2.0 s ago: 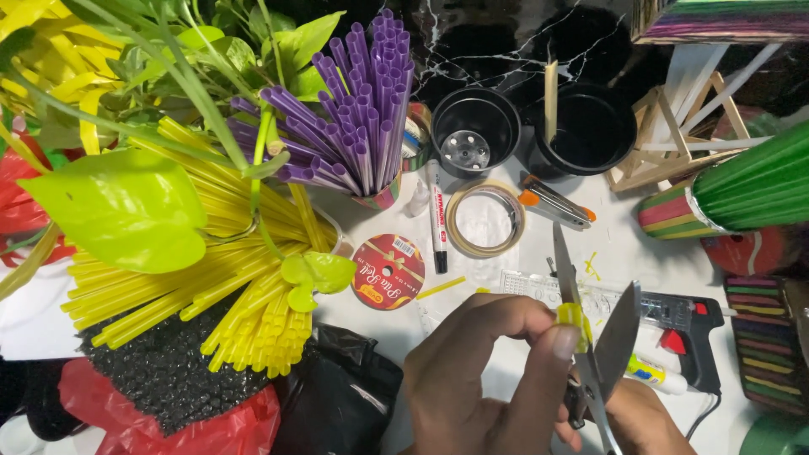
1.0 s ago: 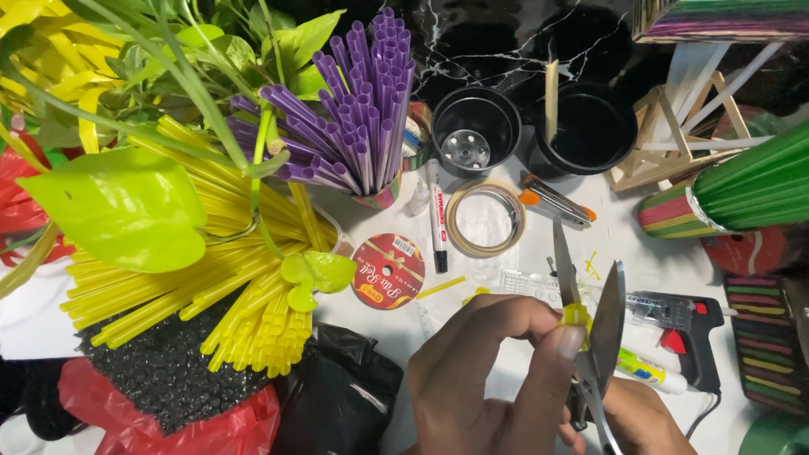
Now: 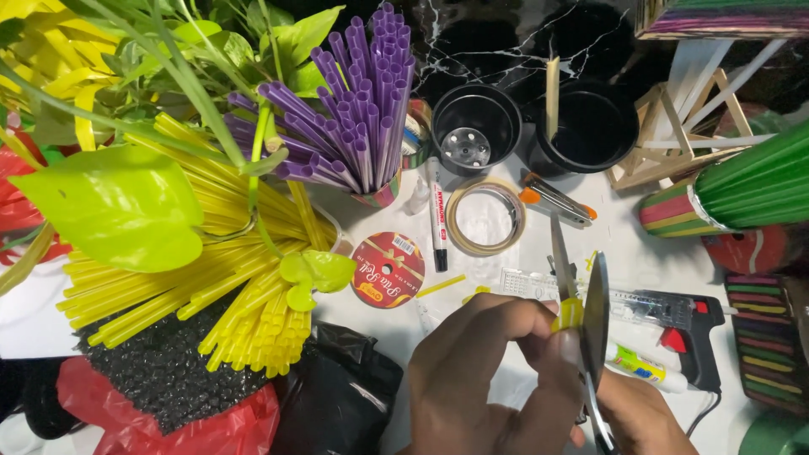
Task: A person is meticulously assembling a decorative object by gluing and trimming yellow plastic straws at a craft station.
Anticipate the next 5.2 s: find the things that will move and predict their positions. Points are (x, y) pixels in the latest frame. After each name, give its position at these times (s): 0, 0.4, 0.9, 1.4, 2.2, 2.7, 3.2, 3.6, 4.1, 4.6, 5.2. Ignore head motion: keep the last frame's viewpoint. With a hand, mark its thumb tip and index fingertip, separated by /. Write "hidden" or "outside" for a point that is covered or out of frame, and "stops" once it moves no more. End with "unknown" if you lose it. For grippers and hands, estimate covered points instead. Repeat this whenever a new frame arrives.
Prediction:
right hand: (557, 419)/(557, 411) (559, 414)/(537, 381) (561, 412)/(532, 367) outside/(529, 365) outside/(541, 410) outside/(535, 362) outside/(534, 363) (569, 454)/(529, 368) outside/(532, 367) (560, 445)/(536, 344) (559, 439)/(540, 399)

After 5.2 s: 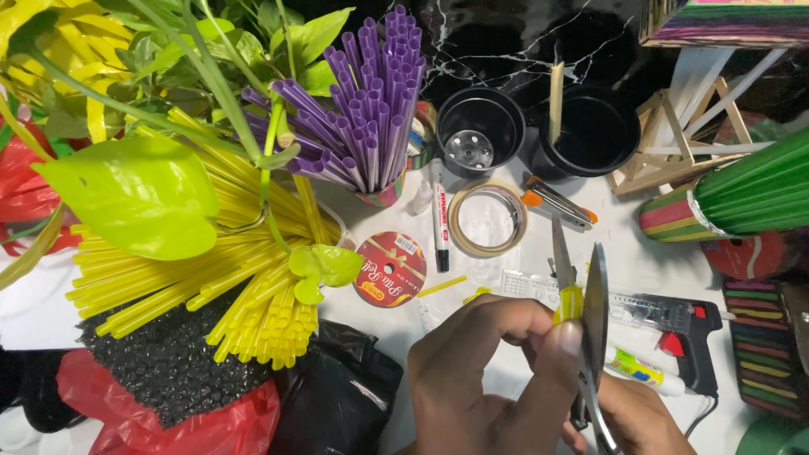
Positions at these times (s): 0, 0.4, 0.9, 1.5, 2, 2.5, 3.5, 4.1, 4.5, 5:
left hand: (571, 329)/(555, 348) (567, 326)/(551, 348) (564, 327)/(553, 347) (563, 326)/(552, 343) (558, 323)/(550, 347) (561, 324)/(555, 348) (558, 322)/(551, 347) (555, 322)/(549, 350) (562, 324)/(555, 355) (563, 324)/(556, 347)
right hand: (558, 438)/(540, 399) (559, 433)/(566, 436) (561, 431)/(561, 427) (563, 438)/(550, 414) (560, 429)/(559, 429) (566, 435)/(558, 426) (561, 433)/(569, 438) (557, 428)/(558, 426) (558, 423)/(557, 417) (559, 432)/(566, 432)

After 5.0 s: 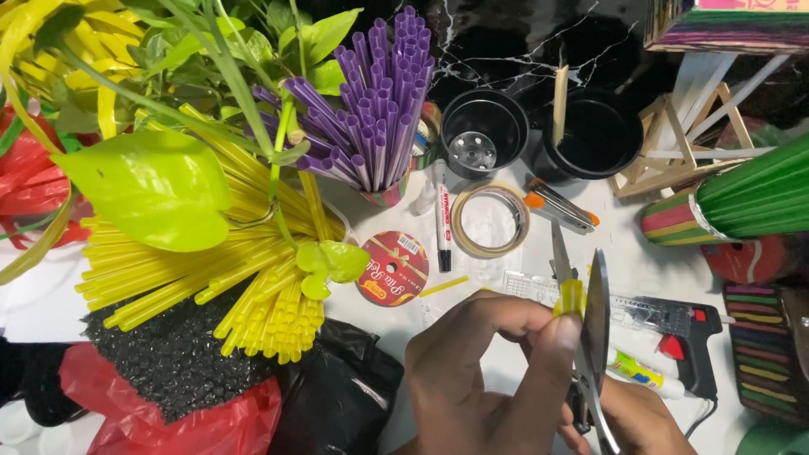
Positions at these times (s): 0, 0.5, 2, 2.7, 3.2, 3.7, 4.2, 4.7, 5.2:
left hand: (568, 323)/(560, 346) (566, 323)/(556, 350) (568, 321)/(564, 355) (555, 319)/(553, 343) (555, 320)/(552, 344) (551, 318)/(552, 350) (568, 323)/(569, 344) stops
right hand: (560, 433)/(566, 433) (564, 436)/(569, 439) (562, 436)/(571, 439) (569, 452)/(572, 437) (573, 450)/(574, 441) (561, 425)/(564, 439) (564, 443)/(564, 430) stops

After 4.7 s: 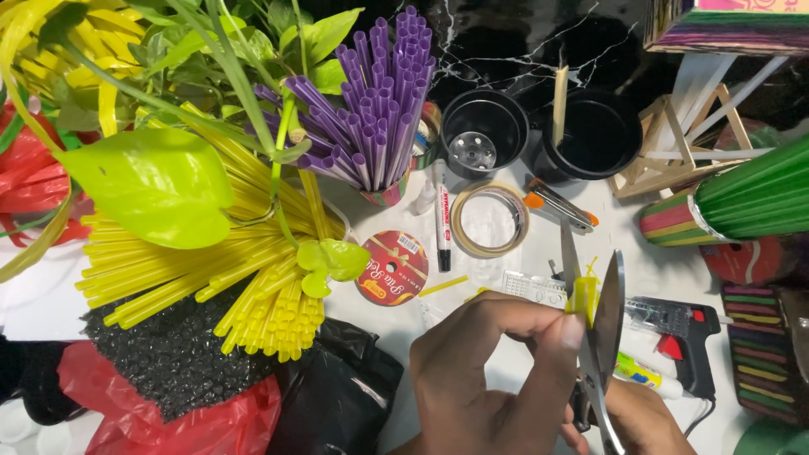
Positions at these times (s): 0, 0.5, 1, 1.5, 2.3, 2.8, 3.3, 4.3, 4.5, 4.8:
metal scissors: (595, 360) (594, 357) (590, 357) (578, 359) (574, 360) (572, 362) (586, 365) stops
short yellow straw piece: (584, 298) (576, 297) (572, 298) (561, 297) (566, 299) (565, 303) (573, 310) (562, 304) stops
left hand: (570, 322)/(569, 344) (571, 323)/(565, 345) (568, 326)/(562, 335) (551, 318)/(550, 339) (551, 316)/(547, 324) (553, 316)/(545, 323) (565, 329)/(557, 338) (552, 319)/(552, 342) stops
right hand: (567, 436)/(567, 431) (565, 438)/(570, 436) (567, 442)/(569, 436) (564, 431)/(574, 445) (585, 433)/(571, 424) (582, 446)/(576, 419) (569, 425)/(582, 447) (563, 429)/(576, 451) (566, 433)/(576, 452) (557, 431)/(570, 446)

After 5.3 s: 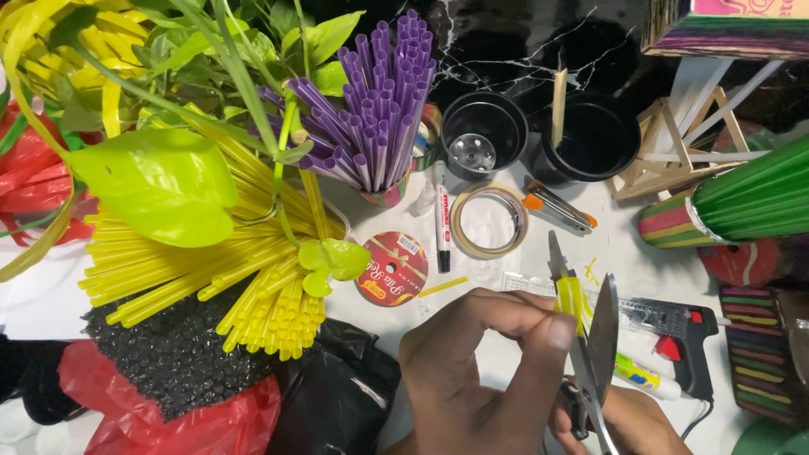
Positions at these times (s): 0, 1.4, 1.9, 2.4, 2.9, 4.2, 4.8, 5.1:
left hand: (564, 322)/(564, 342) (577, 324)/(568, 351) (575, 326)/(567, 351) (569, 326)/(563, 336) (554, 325)/(551, 339) (542, 317)/(540, 333) (556, 324)/(555, 343) (560, 323)/(555, 342)
right hand: (555, 432)/(569, 439) (557, 436)/(565, 438) (560, 428)/(572, 446) (565, 437)/(580, 446) (561, 433)/(579, 446) (554, 439)/(569, 446) (557, 443)/(569, 444) (554, 451)/(573, 445)

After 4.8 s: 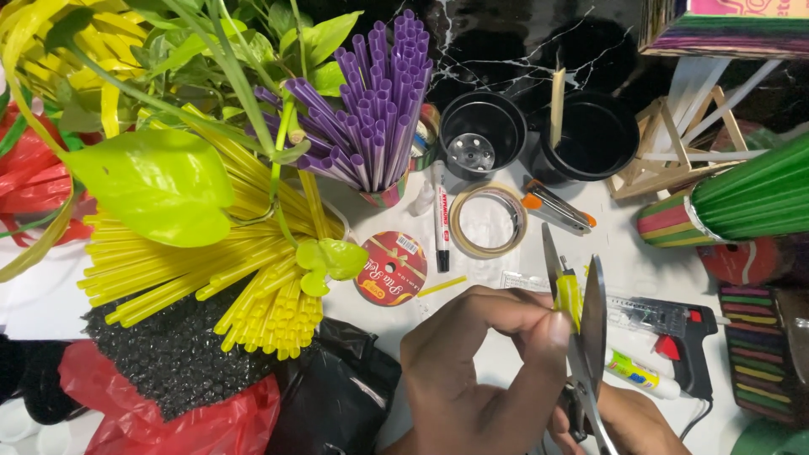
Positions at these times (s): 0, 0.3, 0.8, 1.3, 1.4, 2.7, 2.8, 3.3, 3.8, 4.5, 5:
short yellow straw piece: (569, 298) (566, 297) (561, 297) (552, 291) (558, 292) (556, 290) (556, 290) (553, 292) (560, 292) (563, 293) (556, 293)
left hand: (550, 322)/(549, 341) (554, 322)/(549, 340) (548, 317)/(542, 333) (534, 313)/(530, 329) (537, 314)/(533, 330) (548, 316)/(541, 332) (546, 317)/(538, 333) (537, 308)/(535, 313) (539, 310)/(539, 322) (550, 317)/(545, 333) (544, 314)/(541, 326)
right hand: (554, 442)/(566, 443) (551, 449)/(570, 444) (559, 445)/(578, 443) (556, 437)/(578, 452) (560, 440)/(573, 448) (559, 434)/(580, 446) stops

